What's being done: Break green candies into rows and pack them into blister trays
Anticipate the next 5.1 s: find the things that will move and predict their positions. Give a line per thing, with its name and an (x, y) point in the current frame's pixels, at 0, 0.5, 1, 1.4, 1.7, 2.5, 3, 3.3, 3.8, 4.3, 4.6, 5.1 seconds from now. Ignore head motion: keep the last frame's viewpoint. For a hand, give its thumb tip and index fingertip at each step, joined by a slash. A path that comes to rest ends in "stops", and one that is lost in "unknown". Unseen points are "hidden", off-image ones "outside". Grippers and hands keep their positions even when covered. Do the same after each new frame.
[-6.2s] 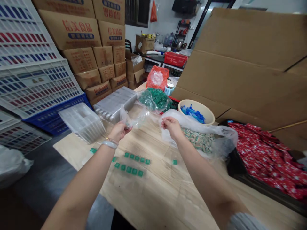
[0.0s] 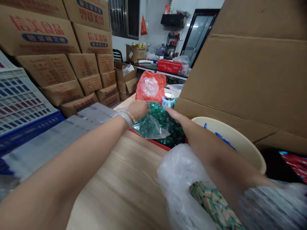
clear bag of green candies: (153, 120) (151, 122) (152, 122) (153, 120) (156, 121) (121, 210) (109, 212) (113, 214) (111, 200) (105, 211) (105, 206) (105, 202)
left hand: (149, 110)/(146, 113) (148, 111)/(146, 114) (148, 111)/(147, 114) (148, 100)/(147, 105) (152, 88)/(151, 95) (119, 166)/(118, 170) (144, 209)/(131, 159) (141, 197)/(133, 156) (135, 192)/(130, 157) (140, 208)/(126, 161) (139, 211)/(133, 173) (139, 208)/(135, 172)

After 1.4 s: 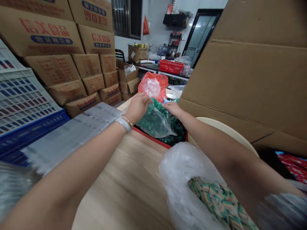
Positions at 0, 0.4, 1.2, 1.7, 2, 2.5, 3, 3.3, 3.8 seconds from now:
clear bag of green candies: (155, 119) (158, 120) (129, 202) (118, 203) (122, 206) (119, 194) (113, 203) (112, 197) (111, 194)
left hand: (151, 101)/(150, 105) (155, 90)/(154, 96) (128, 157)/(126, 161) (148, 195)/(136, 154) (145, 187)/(137, 152) (139, 182)/(134, 152) (144, 196)/(132, 155) (143, 199)/(137, 166) (143, 196)/(139, 166)
right hand: (160, 104)/(165, 109) (167, 102)/(171, 109) (152, 175)/(152, 190) (118, 220)/(118, 208) outside/(132, 219) (153, 213)/(150, 206) (140, 158)/(140, 163) (138, 148)/(137, 151) (122, 136)/(124, 136)

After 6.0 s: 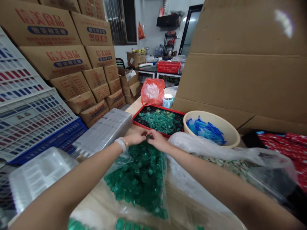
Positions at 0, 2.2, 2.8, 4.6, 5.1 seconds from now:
clear bag of green candies: (139, 174) (145, 148) (144, 149) (141, 158) (142, 156)
right hand: (147, 141)/(146, 136) (149, 126)/(145, 123) (163, 177)/(161, 174) (119, 202)/(119, 199) (122, 197)/(122, 196)

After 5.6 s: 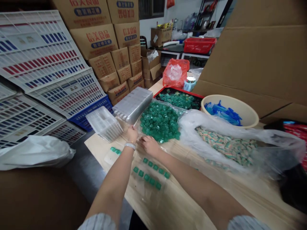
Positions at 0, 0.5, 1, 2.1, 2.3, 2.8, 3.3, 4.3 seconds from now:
clear bag of green candies: (160, 122) (158, 120) (159, 120) (156, 119) (157, 117) (159, 117) (160, 116) (159, 114)
white plastic bag of wrapped candies: (230, 144) (230, 144) (230, 144) (230, 144) (230, 144) (230, 144) (230, 142) (222, 141)
right hand: (142, 145)/(139, 142) (155, 130)/(157, 122) (144, 133)/(143, 124) (175, 109)/(177, 108) (175, 100)/(174, 101) (176, 100)/(177, 102) (182, 114)/(180, 112) (192, 99)/(190, 100)

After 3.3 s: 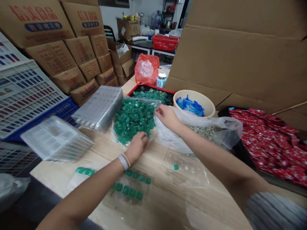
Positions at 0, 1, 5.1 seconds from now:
white plastic bag of wrapped candies: (199, 134) (193, 132) (212, 133)
left hand: (149, 142)/(149, 142) (153, 126)/(152, 126) (271, 145)/(273, 122)
right hand: (157, 115)/(155, 112) (165, 98)/(163, 98) outside

